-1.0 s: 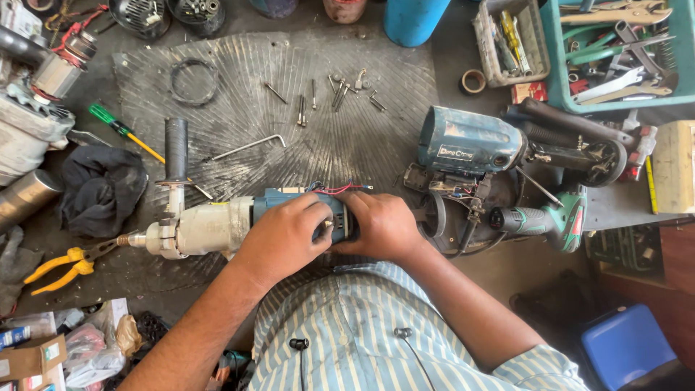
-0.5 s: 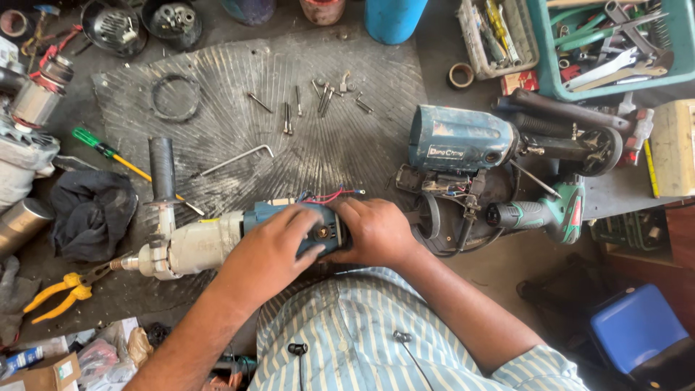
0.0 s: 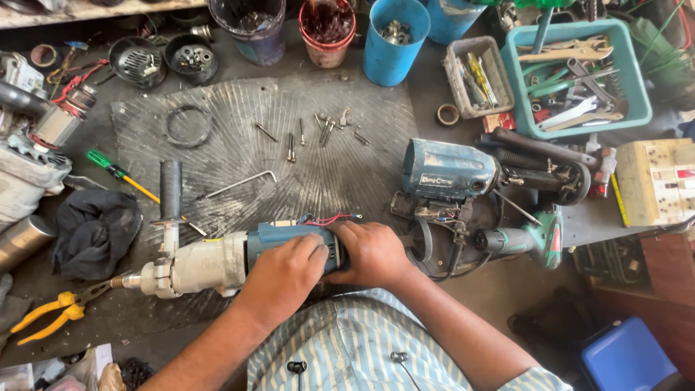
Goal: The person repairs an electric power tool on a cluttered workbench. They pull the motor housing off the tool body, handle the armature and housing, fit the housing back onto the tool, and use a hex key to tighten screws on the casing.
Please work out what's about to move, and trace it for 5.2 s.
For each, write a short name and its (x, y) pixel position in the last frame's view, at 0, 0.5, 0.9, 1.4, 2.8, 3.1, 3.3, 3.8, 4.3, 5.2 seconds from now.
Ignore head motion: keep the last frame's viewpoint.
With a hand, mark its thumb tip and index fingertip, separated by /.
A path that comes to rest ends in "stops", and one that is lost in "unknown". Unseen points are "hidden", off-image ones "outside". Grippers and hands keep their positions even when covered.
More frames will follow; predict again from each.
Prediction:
blue and grey power drill body: (241, 258) (240, 261) (245, 259) (265, 238) (239, 258) stops
green-handled yellow screwdriver: (132, 182) (132, 182) (132, 182) (132, 182) (132, 182) (132, 182) (132, 182) (132, 182) (134, 183) (127, 152)
left hand: (316, 265)/(318, 255) (316, 272)/(320, 259) (324, 165)/(321, 156) (345, 120)/(345, 105) (318, 269)/(319, 254) (314, 271)/(315, 260) (311, 266)/(313, 257) (308, 269)/(314, 255) (122, 153)/(66, 142) (292, 261)/(300, 244)
right hand: (329, 279)/(332, 228) (328, 281)/(332, 228) (324, 284)/(332, 226) (321, 288)/(329, 231) (327, 280)/(330, 226) (326, 281)/(330, 224) (323, 281)/(327, 222) (326, 259)/(325, 245) (323, 268)/(329, 251) (324, 269)/(325, 249)

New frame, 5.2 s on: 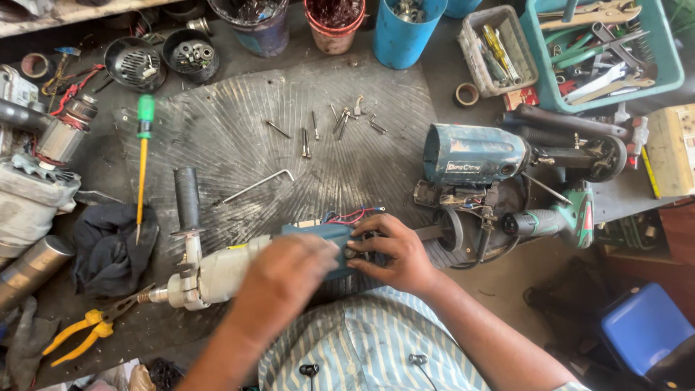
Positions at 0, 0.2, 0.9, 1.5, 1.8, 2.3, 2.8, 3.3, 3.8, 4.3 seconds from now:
left hand: (323, 263)/(331, 246) (346, 267)/(348, 250) (347, 260)/(343, 252) (348, 260)/(344, 250) (350, 262)/(346, 251) (350, 266)/(348, 253) (341, 269)/(344, 255) stops

